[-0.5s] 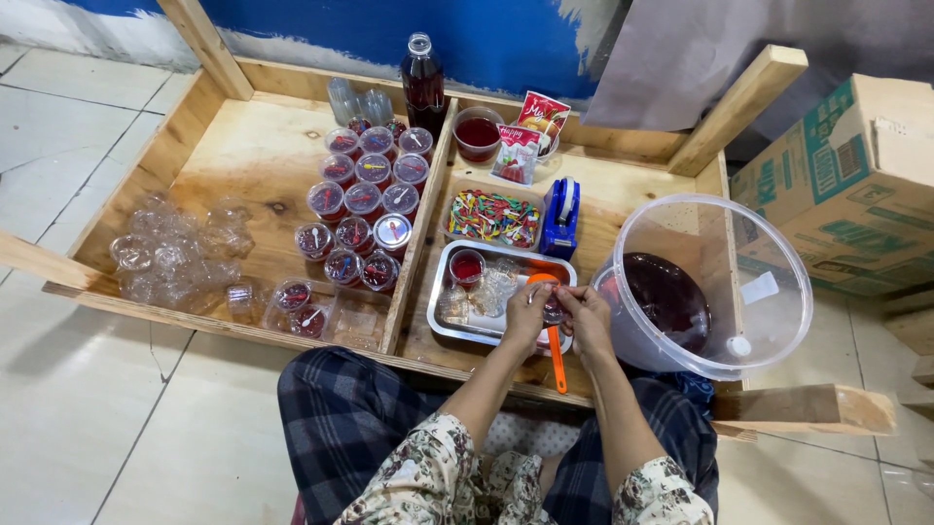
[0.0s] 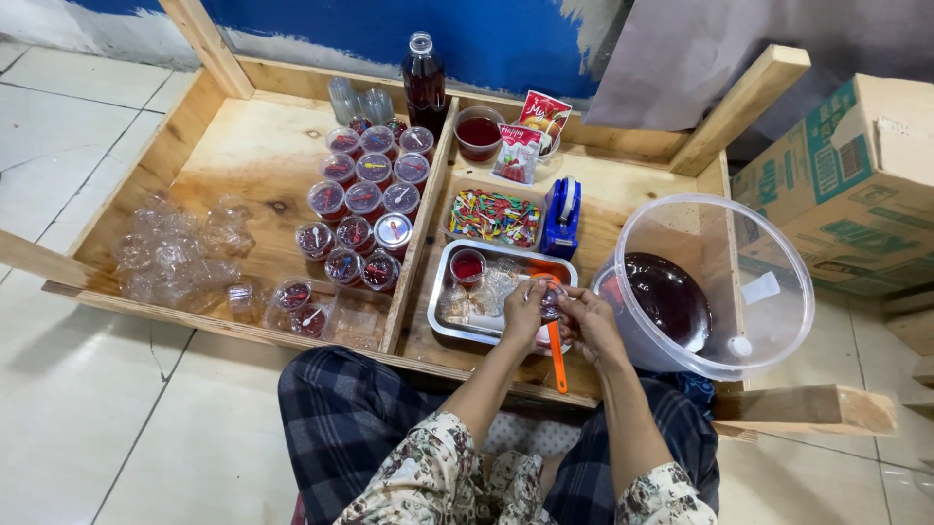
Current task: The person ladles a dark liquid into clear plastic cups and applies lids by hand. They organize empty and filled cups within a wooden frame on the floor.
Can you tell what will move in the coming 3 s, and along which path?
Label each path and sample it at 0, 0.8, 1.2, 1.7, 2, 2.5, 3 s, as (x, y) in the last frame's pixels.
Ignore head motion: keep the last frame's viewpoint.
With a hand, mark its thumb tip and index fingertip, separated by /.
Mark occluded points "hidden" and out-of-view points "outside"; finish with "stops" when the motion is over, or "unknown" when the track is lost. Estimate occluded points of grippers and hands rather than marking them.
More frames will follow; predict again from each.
small lidded plastic cup of dark red liquid: (553, 302) (554, 295) (554, 287) (552, 294) (535, 291) (480, 258) (467, 239)
left hand: (543, 279)/(546, 281) (542, 275)/(543, 277) (542, 269)/(550, 263) (538, 281)/(543, 281) (527, 279)/(531, 275) (467, 252)/(469, 247) (458, 231)/(458, 225)
right hand: (558, 295)/(559, 290) (553, 297)/(559, 285) (563, 292)/(569, 282) (558, 293)/(562, 283) (546, 291)/(546, 282) (515, 248)/(513, 240) (505, 253)/(496, 246)

